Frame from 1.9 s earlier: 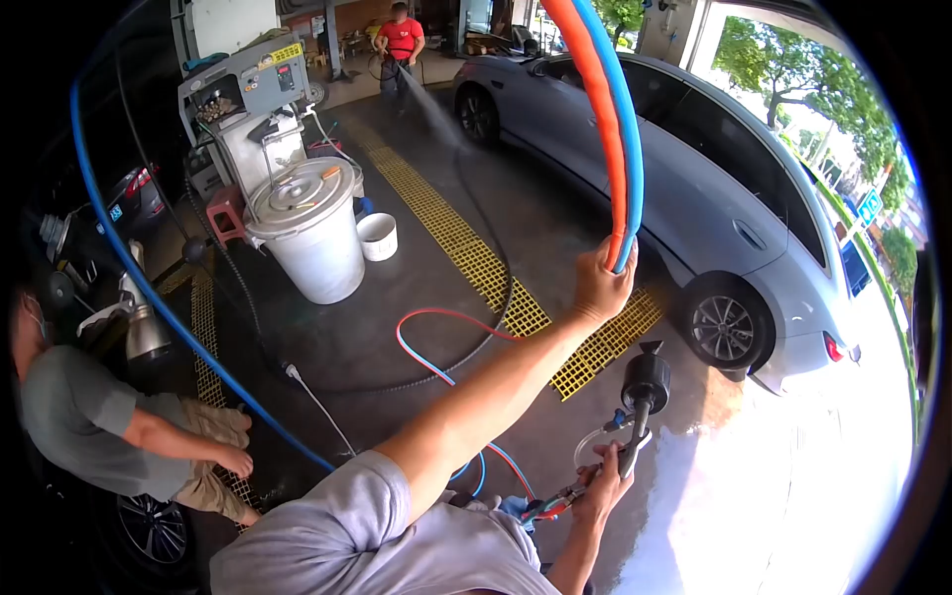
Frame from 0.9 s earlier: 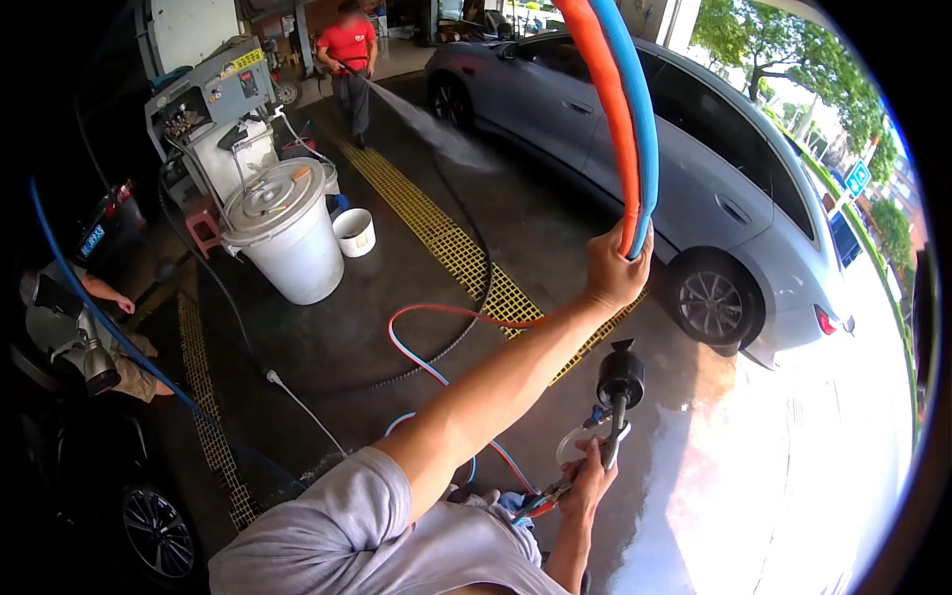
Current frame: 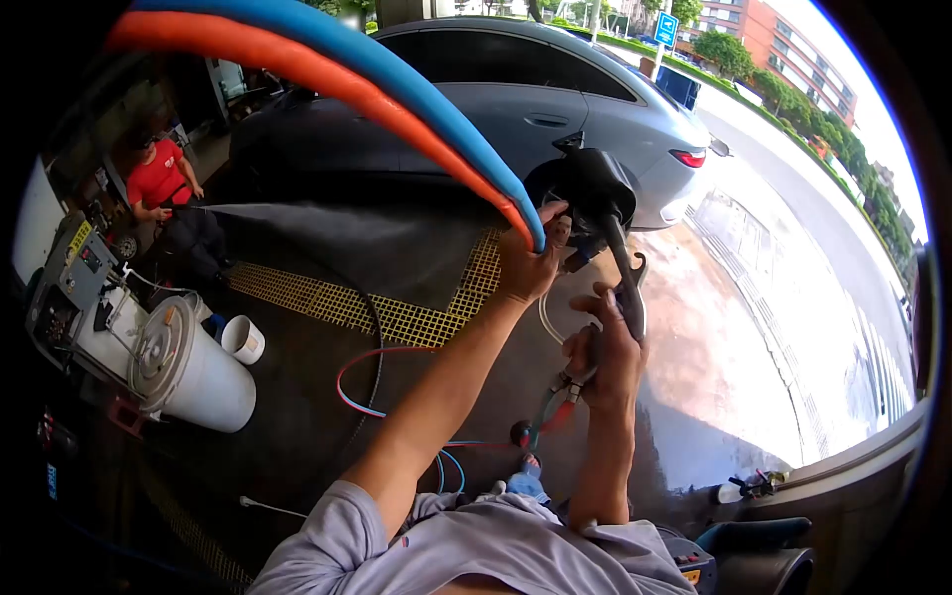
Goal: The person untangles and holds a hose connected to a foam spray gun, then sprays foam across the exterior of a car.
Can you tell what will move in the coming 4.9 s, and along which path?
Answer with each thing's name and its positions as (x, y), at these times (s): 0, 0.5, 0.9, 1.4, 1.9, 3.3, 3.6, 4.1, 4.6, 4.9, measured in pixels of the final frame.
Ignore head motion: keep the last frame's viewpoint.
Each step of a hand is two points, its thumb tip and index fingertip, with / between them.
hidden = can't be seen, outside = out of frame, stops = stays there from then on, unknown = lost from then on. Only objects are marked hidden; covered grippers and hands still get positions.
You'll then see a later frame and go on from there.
black foam spray gun: (610, 220) (610, 216) (614, 208) (633, 128) (718, 130) (713, 90) (762, 102) (759, 155) (771, 212) (774, 218)
red and blue twin hose: (513, 205) (549, 208) (552, 200) (483, 129) (508, 83) (615, 104) (662, 106) (719, 150) (759, 172) (794, 180)
left hand: (569, 221)/(565, 206) (598, 254)/(592, 229) (601, 228)/(593, 214) (531, 109)/(529, 131) (540, 67)/(540, 84) (622, 87)/(623, 96) (666, 90)/(666, 95) (712, 136)/(712, 138) (752, 162)/(752, 163) (789, 173)/(789, 173)
right hand: (611, 288)/(598, 283) (612, 278)/(600, 277) (606, 263)/(593, 263) (642, 163)/(635, 174) (723, 148)/(721, 159) (732, 123)/(731, 128) (774, 118)/(773, 121) (773, 177)/(773, 180) (778, 228)/(779, 229) (786, 231)/(785, 230)

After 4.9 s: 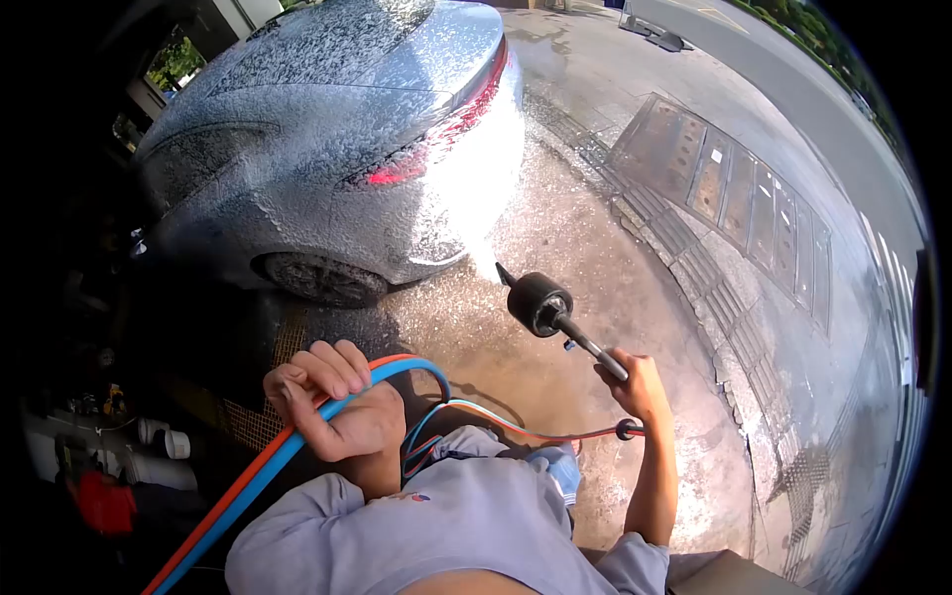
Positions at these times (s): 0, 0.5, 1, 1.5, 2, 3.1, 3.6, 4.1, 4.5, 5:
black foam spray gun: (561, 320) (663, 77) (653, 123) (661, 66) (656, 78) (579, 15) outside outside (455, 17) outside
red and blue twin hose: (286, 443) (572, 217) (663, 111) (696, 71) (678, 41) outside outside outside outside outside
left hand: (271, 392)/(294, 372) (500, 212)/(506, 190) (636, 95)/(639, 83) (689, 53)/(691, 51) (678, 24)/(679, 24) outside outside outside outside outside
right hand: (602, 366)/(603, 357) (706, 130)/(707, 128) (683, 148)/(680, 143) (689, 88)/(684, 82) (681, 85)/(673, 81) (591, 15)/(588, 14) outside outside (460, 16)/(458, 17) outside

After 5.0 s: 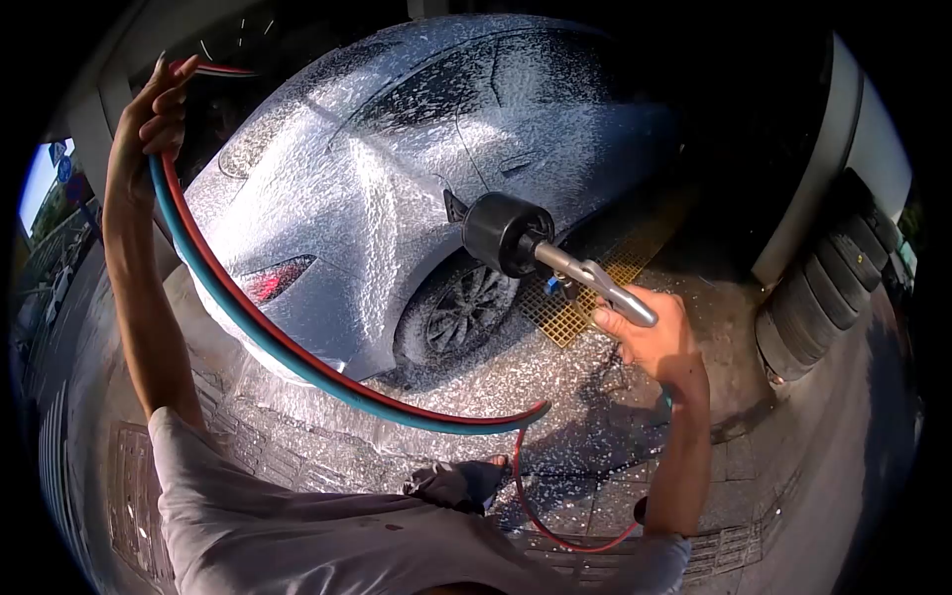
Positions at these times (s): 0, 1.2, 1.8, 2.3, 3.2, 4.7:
black foam spray gun: (538, 250) (728, 121) (725, 183) (723, 170) (734, 100) (721, 81)
red and blue twin hose: (177, 213) (641, 21) (698, 81) (739, 108) (733, 74) (725, 80)
left hand: (161, 63)/(198, 51) outside (692, 33)/(686, 38) (725, 69)/(713, 66) (729, 44)/(722, 44) (719, 55)/(717, 56)
right hand: (593, 311)/(600, 309) (742, 133)/(743, 140) (741, 196)/(738, 196) (726, 178)/(727, 182) (743, 112)/(740, 115) (726, 87)/(723, 89)

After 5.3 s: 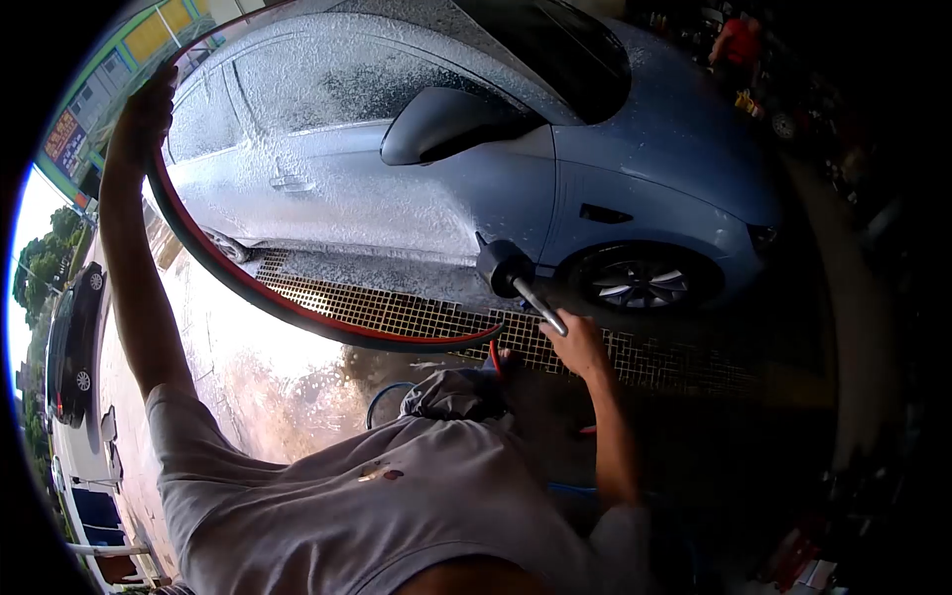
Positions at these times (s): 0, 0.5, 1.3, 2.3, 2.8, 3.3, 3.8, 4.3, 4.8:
black foam spray gun: (518, 283) (774, 318) (768, 347) (853, 251) (852, 283) (847, 232) (820, 183) (812, 154) (783, 75)
red and blue twin hose: (168, 205) (549, 74) (792, 263) (857, 259) (881, 268) (877, 223) (857, 184) (859, 155) (832, 98)
left hand: (167, 78)/(180, 64) outside (810, 156)/(795, 163) (859, 209)/(856, 218) (883, 223)/(880, 230) (875, 195)/(870, 198) (853, 162)/(850, 164) (861, 132)/(856, 128) (836, 82)/(831, 76)
right hand: (543, 321)/(551, 321) (788, 374)/(791, 377) (783, 364)/(780, 359) (861, 269)/(860, 269) (857, 287)/(855, 284) (851, 232)/(850, 230) (827, 192)/(825, 192) (815, 155)/(813, 153) (787, 83)/(786, 84)

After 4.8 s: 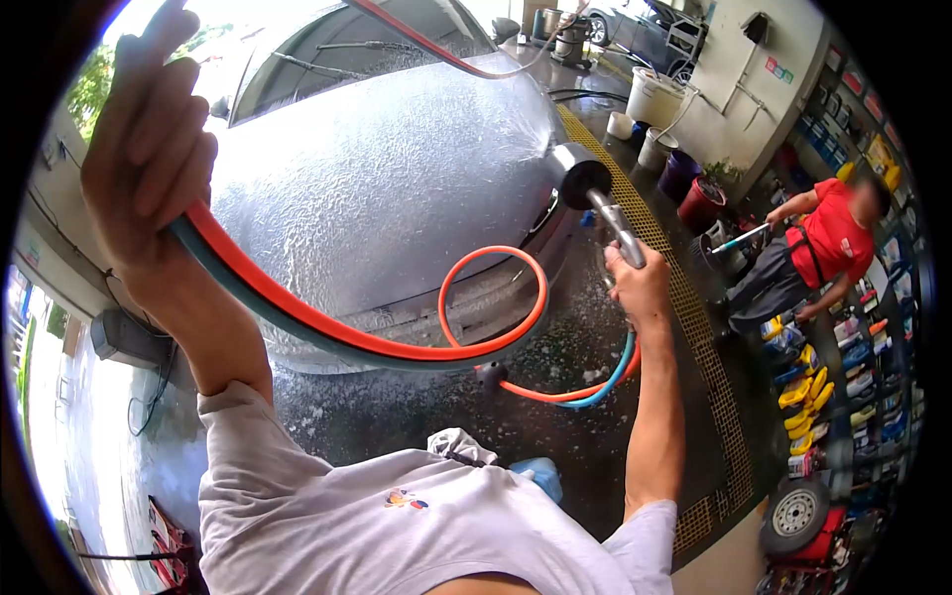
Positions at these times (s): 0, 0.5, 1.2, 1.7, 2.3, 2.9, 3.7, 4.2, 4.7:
black foam spray gun: (593, 195) (606, 276) (676, 184) (672, 113) (624, 24) (582, 1) outside (525, 26) (546, 48)
red and blue twin hose: (223, 260) (698, 225) (704, 118) (682, 144) (634, 92) (611, 73) (556, 45) (561, 42) (568, 46)
left hand: (133, 71)/(200, 8) (691, 51)/(687, 54) (695, 56)/(690, 58) (648, 98)/(647, 109) (620, 77)/(614, 78) (600, 65)/(590, 67) (558, 45)/(557, 48) (566, 43)/(565, 43) (573, 45)/(571, 47)
right hand: (611, 245)/(611, 249) (642, 287)/(638, 283) (694, 200)/(691, 197) (691, 125)/(688, 125) (635, 36)/(634, 38) (596, 6)/(595, 7) outside (531, 25)/(531, 26) (553, 49)/(551, 49)

